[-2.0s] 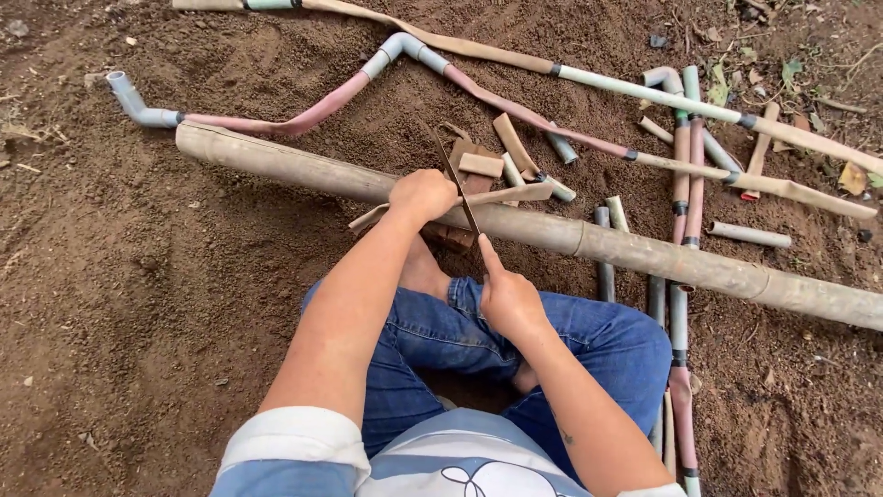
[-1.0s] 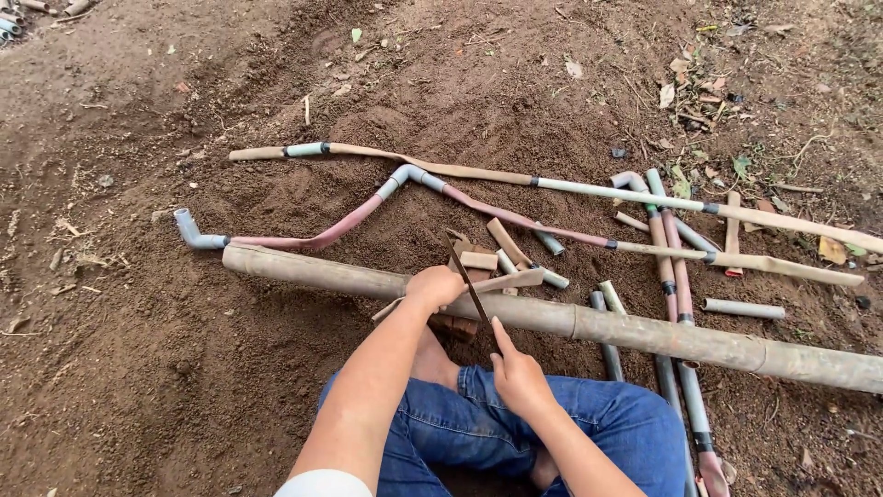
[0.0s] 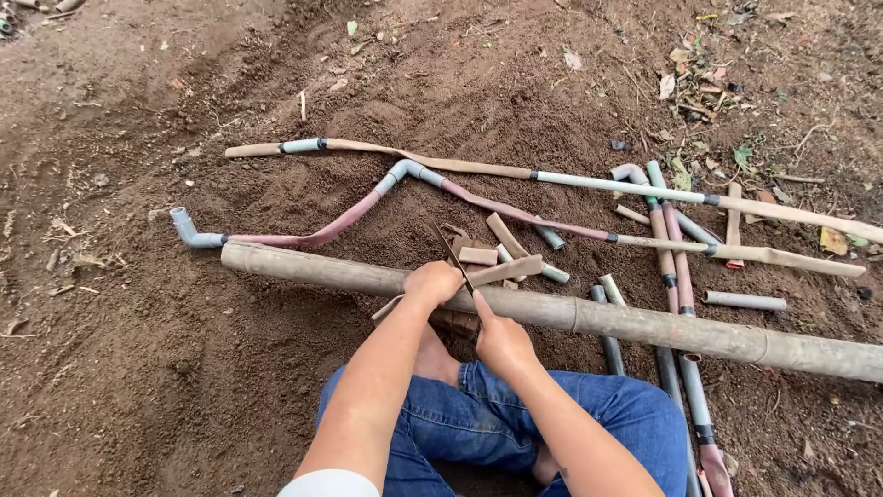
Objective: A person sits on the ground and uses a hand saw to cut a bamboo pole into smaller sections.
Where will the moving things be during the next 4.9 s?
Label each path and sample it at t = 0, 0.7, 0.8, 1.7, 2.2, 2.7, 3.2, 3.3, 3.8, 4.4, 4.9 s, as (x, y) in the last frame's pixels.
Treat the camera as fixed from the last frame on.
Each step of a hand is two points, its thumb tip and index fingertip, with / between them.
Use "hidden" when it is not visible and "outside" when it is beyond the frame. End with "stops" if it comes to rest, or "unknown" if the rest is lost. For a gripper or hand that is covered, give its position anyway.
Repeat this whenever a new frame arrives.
thin dark saw blade: (459, 268) (451, 267) (454, 272) (448, 269) (454, 273) (469, 288) stops
short tan flat hose strip: (465, 280) (452, 268) (449, 267) (446, 265) (449, 266) (461, 277) stops
left hand: (451, 275)/(447, 289) (438, 263)/(435, 272) (431, 261)/(429, 277) (430, 262)/(428, 283) (435, 266)/(434, 287) (448, 274)/(444, 298) stops
right hand: (491, 325)/(482, 294) (496, 333)/(480, 297) (498, 341)/(483, 305) (488, 329)/(475, 298) (493, 332)/(482, 300) (500, 351)/(493, 320) (495, 362)/(494, 322) (493, 362)/(496, 321) (491, 366)/(496, 322) (492, 367)/(497, 323) (499, 355)/(497, 318)

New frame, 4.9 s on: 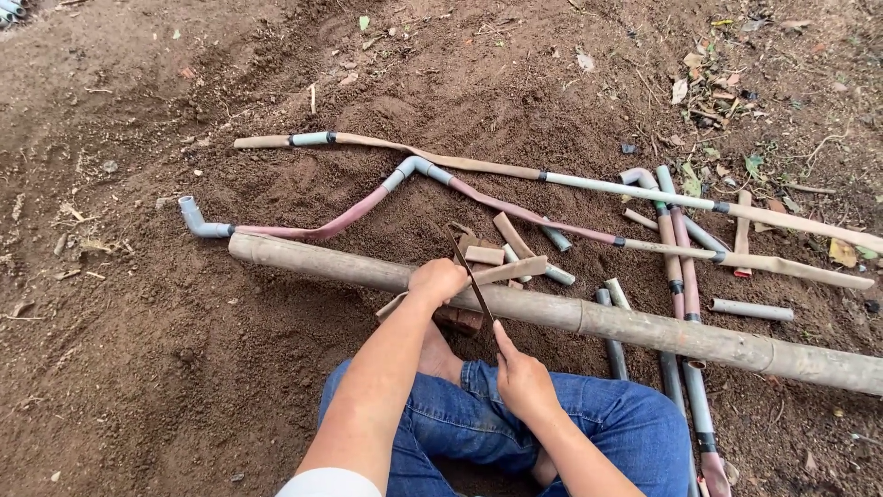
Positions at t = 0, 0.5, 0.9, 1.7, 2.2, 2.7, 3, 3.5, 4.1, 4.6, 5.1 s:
thin dark saw blade: (476, 287) (462, 280) (458, 262) (466, 269) (459, 286) (455, 284) (449, 280) (443, 284) (468, 290) (473, 261) (469, 257)
short tan flat hose strip: (470, 279) (463, 284) (466, 280) (465, 269) (455, 276) (453, 279) (450, 281) (448, 283) (459, 279) (466, 267) (466, 269)
left hand: (458, 279)/(452, 299) (446, 284)/(443, 292) (449, 278)/(445, 288) (448, 263)/(445, 273) (439, 272)/(442, 282) (438, 275)/(437, 292) (433, 276)/(441, 303) (435, 282)/(443, 309) (445, 270)/(436, 285) (458, 256)/(445, 263) (452, 259)/(445, 269)
right hand: (501, 359)/(500, 322) (494, 338)/(485, 309) (490, 320)/(478, 291) (500, 329)/(491, 298) (496, 338)/(486, 307) (494, 343)/(485, 311) (494, 338)/(490, 306) (492, 341)/(485, 313) (494, 341)/(490, 316) (501, 337)/(497, 302) (496, 333)/(492, 299)

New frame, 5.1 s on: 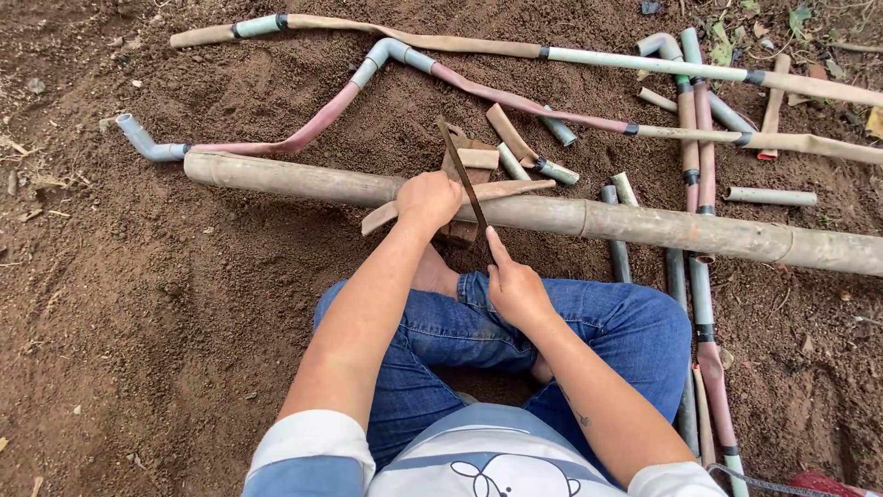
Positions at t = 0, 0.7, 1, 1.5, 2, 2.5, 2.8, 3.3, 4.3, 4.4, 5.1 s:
left hand: (447, 185)/(441, 196) (450, 182)/(438, 193) (462, 212)/(444, 204) (453, 207)/(453, 195) (445, 209)/(443, 204) stops
right hand: (497, 266)/(493, 229) (510, 268)/(504, 232) (506, 264)/(501, 226) (500, 258)/(493, 218) (495, 258)/(489, 217) (494, 252)/(486, 213) (490, 247)/(481, 207) (494, 273)/(484, 235) (513, 275)/(498, 239) (498, 252)/(484, 216) (495, 241)/(480, 206)

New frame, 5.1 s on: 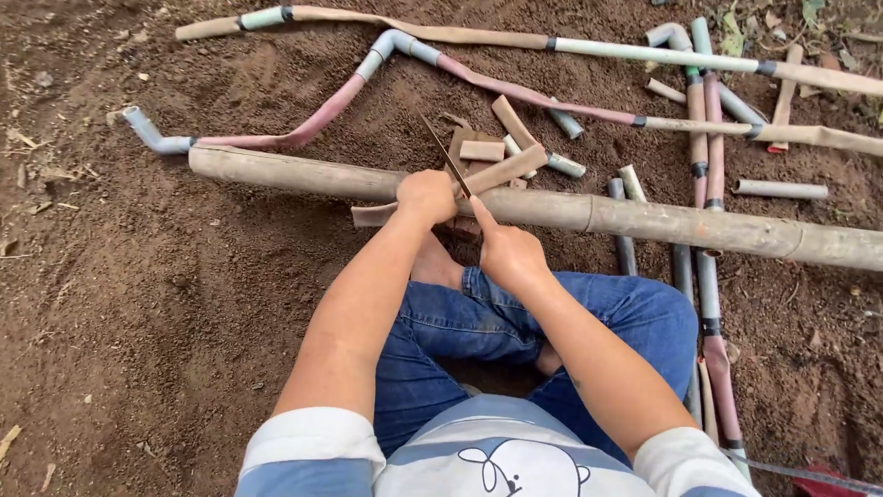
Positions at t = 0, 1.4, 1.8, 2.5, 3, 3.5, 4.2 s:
thin dark saw blade: (454, 168) (461, 177) (457, 175) (452, 158) (462, 182) (472, 188) (463, 179)
right hand: (496, 235)/(481, 200) (504, 250)/(490, 212) (504, 252)/(490, 212) (486, 216)/(473, 181) (507, 256)/(492, 216) (516, 277)/(501, 235) (506, 256)/(494, 217)

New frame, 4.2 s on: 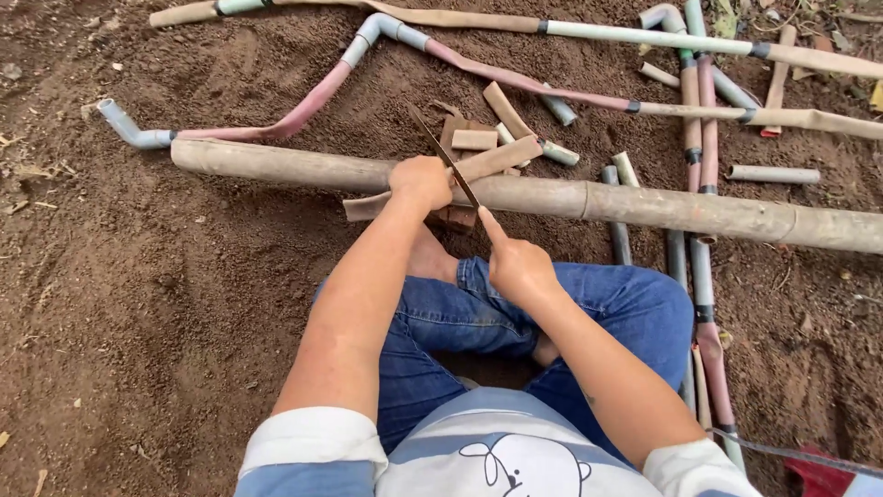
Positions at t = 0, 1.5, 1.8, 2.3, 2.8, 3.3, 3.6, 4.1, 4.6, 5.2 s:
thin dark saw blade: (455, 171) (447, 160) (450, 162) (445, 160) (460, 172) (467, 174) (447, 171) (450, 190) (436, 180) (498, 161)
short tan flat hose strip: (454, 174) (452, 172) (452, 177) (452, 177) (457, 193) (459, 184) (446, 186) (437, 188) (425, 180) (493, 169)
left hand: (446, 183)/(431, 183) (441, 186)/(432, 185) (439, 184)/(429, 183) (445, 190)/(435, 191) (435, 207)/(425, 207) (450, 204)/(431, 184) (445, 213)/(424, 203) (433, 213)/(422, 182) (429, 193)/(405, 194) (488, 185)/(470, 174)
right hand: (502, 248)/(488, 209) (493, 233)/(479, 196) (498, 237)/(482, 200) (492, 231)/(480, 196) (502, 254)/(493, 220) (505, 253)/(497, 216) (490, 246)/(478, 210) (502, 265)/(484, 225) (495, 257)/(475, 216) (520, 255)/(524, 211)

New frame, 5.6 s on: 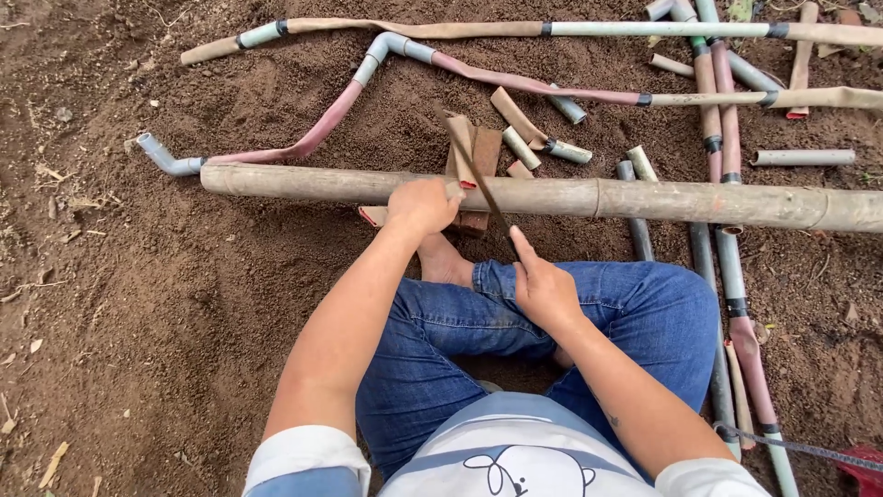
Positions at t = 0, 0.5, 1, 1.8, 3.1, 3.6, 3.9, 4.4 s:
thin dark saw blade: (483, 185) (464, 190) (478, 200) (468, 174) (461, 208) (458, 205) (466, 221) (463, 221)
short tan flat hose strip: (459, 186) (467, 186) (473, 177) (486, 190) (468, 216) stops
left hand: (457, 202)/(435, 201) (456, 198)/(442, 201) (461, 191)/(453, 192) (477, 208)/(466, 209) (461, 231)/(446, 228) stops
right hand: (521, 265)/(515, 226) (515, 267)/(498, 228) (529, 273)/(511, 228) (514, 240)/(500, 205) (509, 272)/(489, 237) (498, 260)/(479, 227) (512, 289)/(498, 252) (517, 288)/(493, 253)

